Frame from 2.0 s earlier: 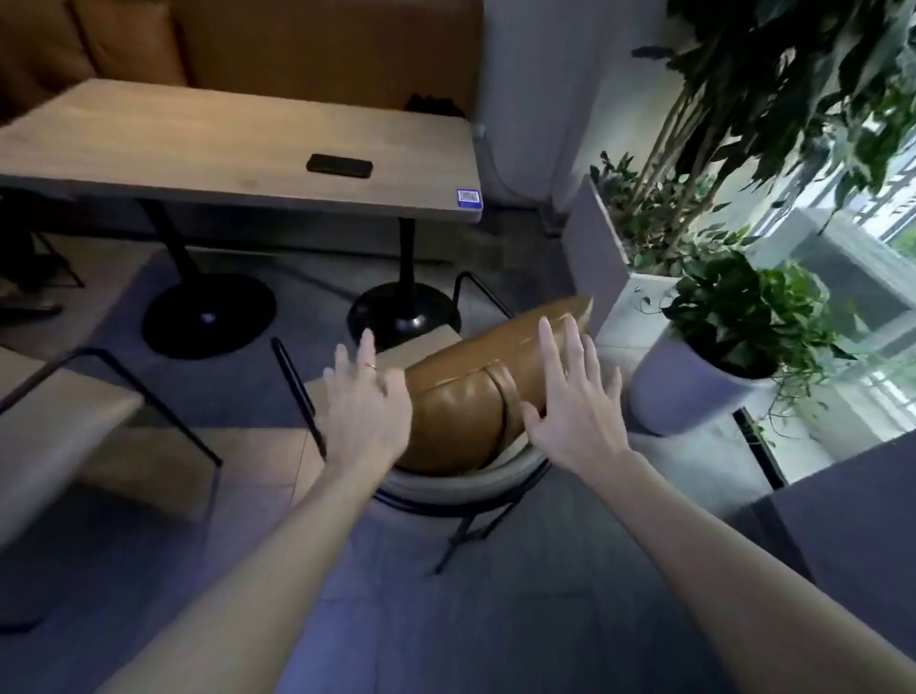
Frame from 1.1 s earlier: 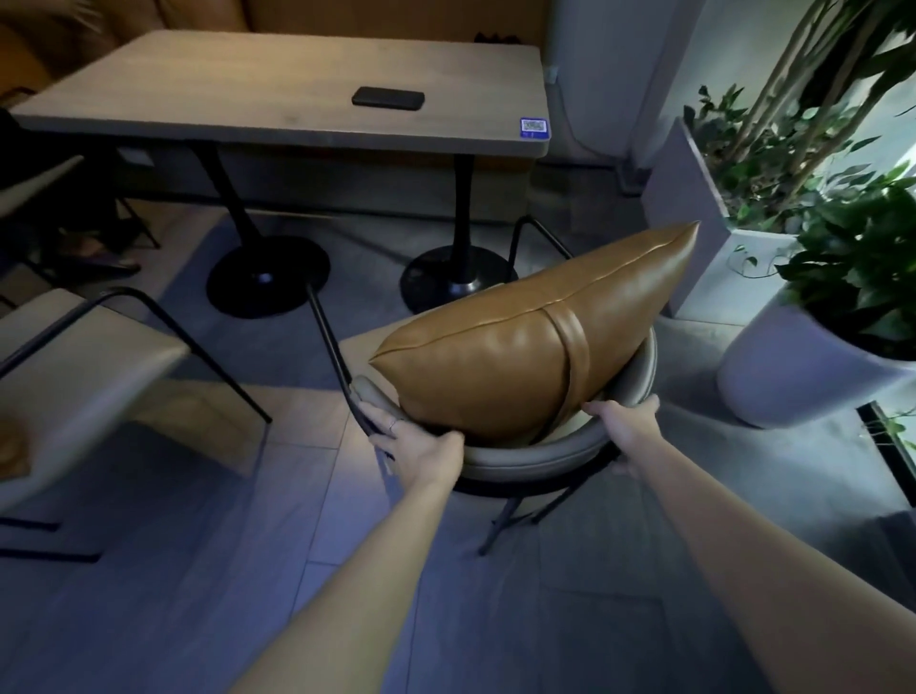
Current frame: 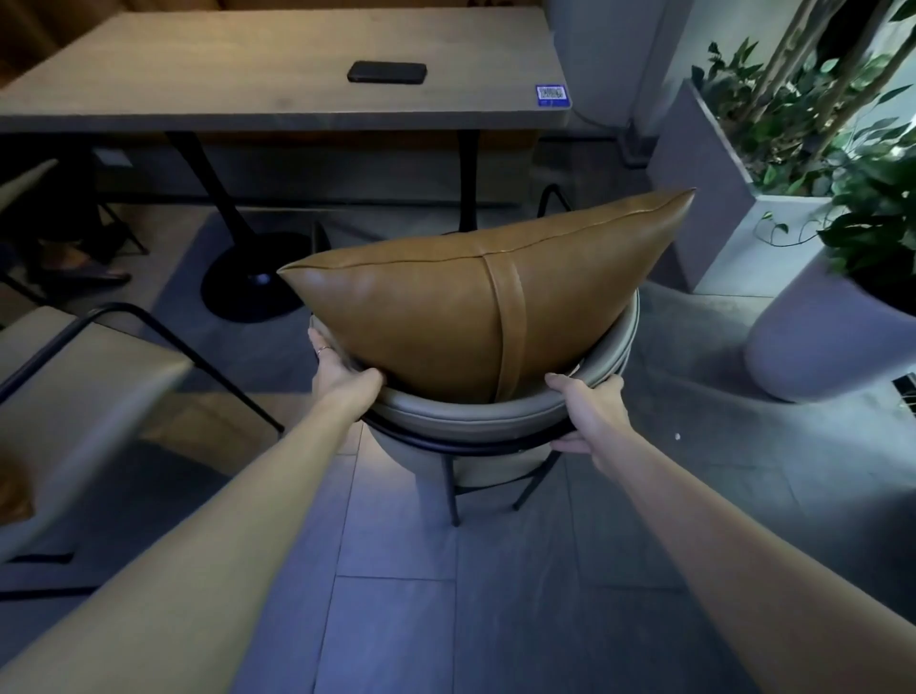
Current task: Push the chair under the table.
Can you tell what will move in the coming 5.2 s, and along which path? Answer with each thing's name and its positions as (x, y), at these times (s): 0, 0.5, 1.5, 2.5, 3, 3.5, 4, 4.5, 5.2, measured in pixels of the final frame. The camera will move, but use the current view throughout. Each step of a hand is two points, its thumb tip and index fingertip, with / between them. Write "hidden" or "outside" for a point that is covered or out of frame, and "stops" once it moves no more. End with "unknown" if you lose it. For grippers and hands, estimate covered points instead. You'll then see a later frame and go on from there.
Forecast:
grey armchair with brown cushion: (472, 381) (463, 375) (449, 335) (434, 295) (435, 289) (430, 278) (432, 282) (432, 291) (439, 284)
left hand: (374, 375)/(302, 323) (388, 377)/(328, 308) (362, 324)/(357, 292) (309, 192)/(256, 104) (476, 248)/(466, 143) (438, 217)/(455, 129) (314, 223)/(274, 200) (363, 266)/(336, 254) (376, 250)/(352, 240)
right hand: (546, 376)/(593, 372) (550, 360)/(606, 354) (520, 324)/(572, 322) (492, 269)/(559, 288) (465, 283)/(514, 312) (446, 273)/(499, 306) (517, 242)/(572, 249) (525, 254)/(560, 237) (531, 244)/(564, 230)

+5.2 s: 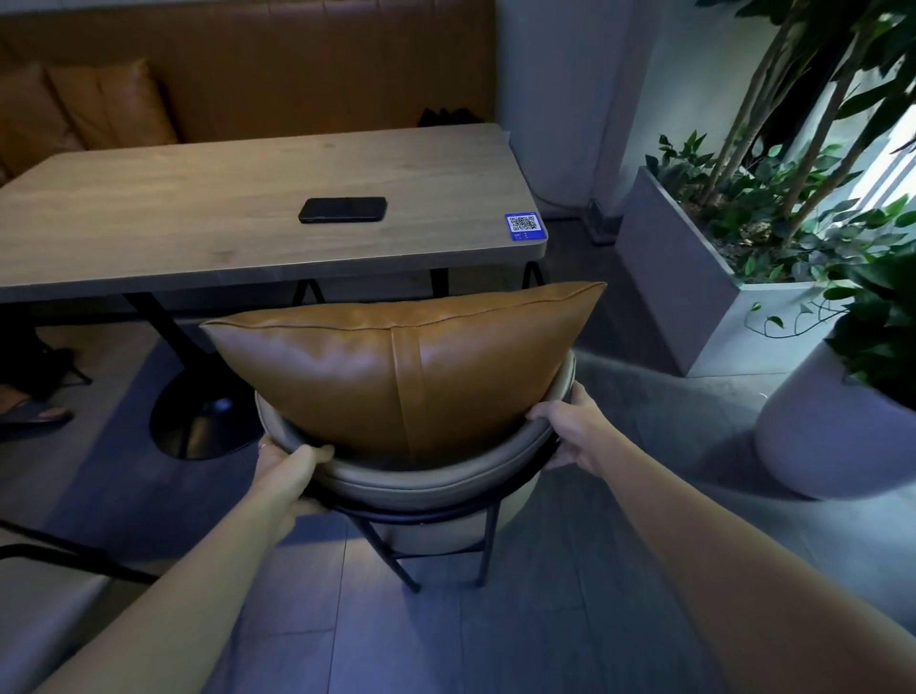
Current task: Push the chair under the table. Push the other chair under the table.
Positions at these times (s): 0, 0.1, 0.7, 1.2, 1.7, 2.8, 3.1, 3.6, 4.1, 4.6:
grey armchair with brown cushion: (418, 455) (418, 456) (411, 462) (412, 463) (416, 463) (322, 465) stops
left hand: (334, 450)/(305, 436) (332, 446)/(304, 431) (552, 358)/(518, 260) (538, 368)/(519, 283) (522, 372)/(513, 286) unknown
right hand: (526, 417)/(560, 385) (525, 415)/(557, 384) (509, 424)/(562, 398) (508, 421)/(560, 399) (514, 418)/(563, 404) unknown

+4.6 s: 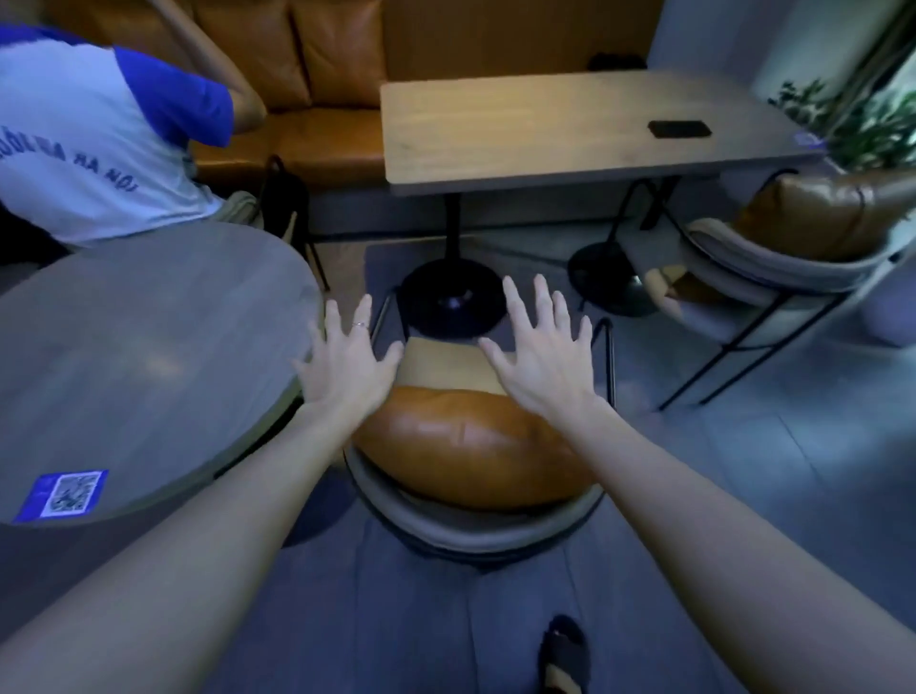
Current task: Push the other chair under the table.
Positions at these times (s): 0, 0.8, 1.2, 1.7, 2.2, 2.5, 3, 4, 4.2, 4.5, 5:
grey armchair with brown cushion: (475, 458) (476, 461) (476, 456) (476, 457) (489, 443) (489, 429) (489, 387) (493, 332) (494, 331) (497, 333) (504, 327)
left hand: (397, 339)/(362, 294) (365, 460)/(302, 417) (400, 478)/(372, 446) (394, 485)/(367, 441) (406, 462)/(381, 428) (412, 434)/(388, 408) (433, 375)/(391, 340) (454, 307)/(414, 281) (453, 304)/(411, 280) (454, 302)/(411, 279) (464, 297)/(419, 274)
right hand: (485, 338)/(509, 281) (587, 493)/(631, 409) (546, 509)/(633, 496) (532, 508)/(572, 493) (545, 475)/(579, 462) (545, 441)/(572, 430) (546, 374)/(568, 365) (548, 303)/(573, 297) (537, 299)/(583, 297) (541, 313)/(565, 307) (549, 307)/(572, 298)

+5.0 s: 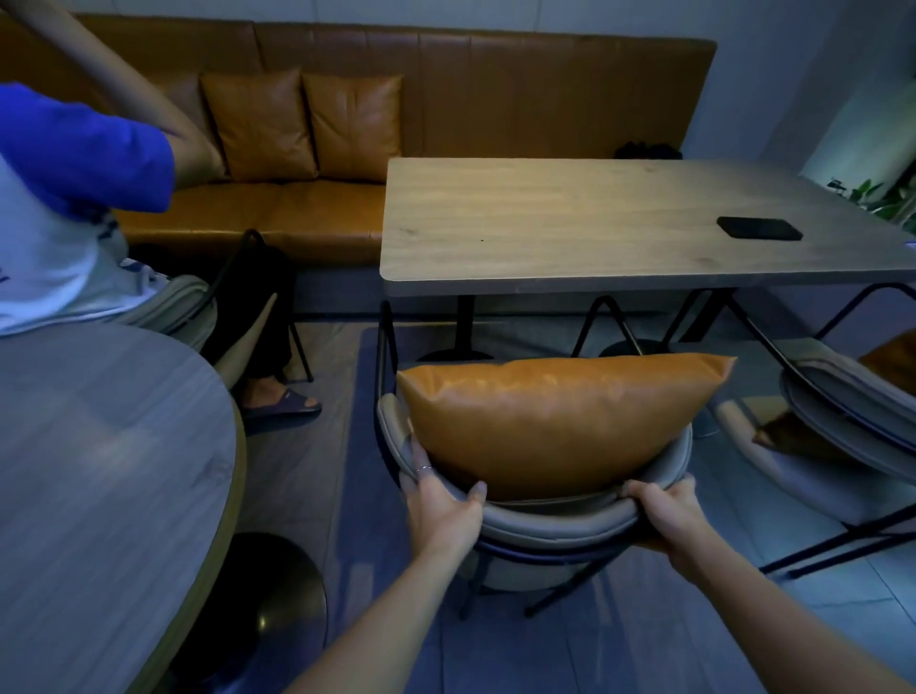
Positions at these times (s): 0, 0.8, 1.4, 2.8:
left hand: (483, 476)/(412, 429) (476, 476)/(400, 433) (459, 477)/(382, 439) (481, 416)/(454, 327)
right hand: (619, 494)/(653, 477) (615, 482)/(693, 446) (500, 489)/(492, 388) (519, 431)/(524, 366)

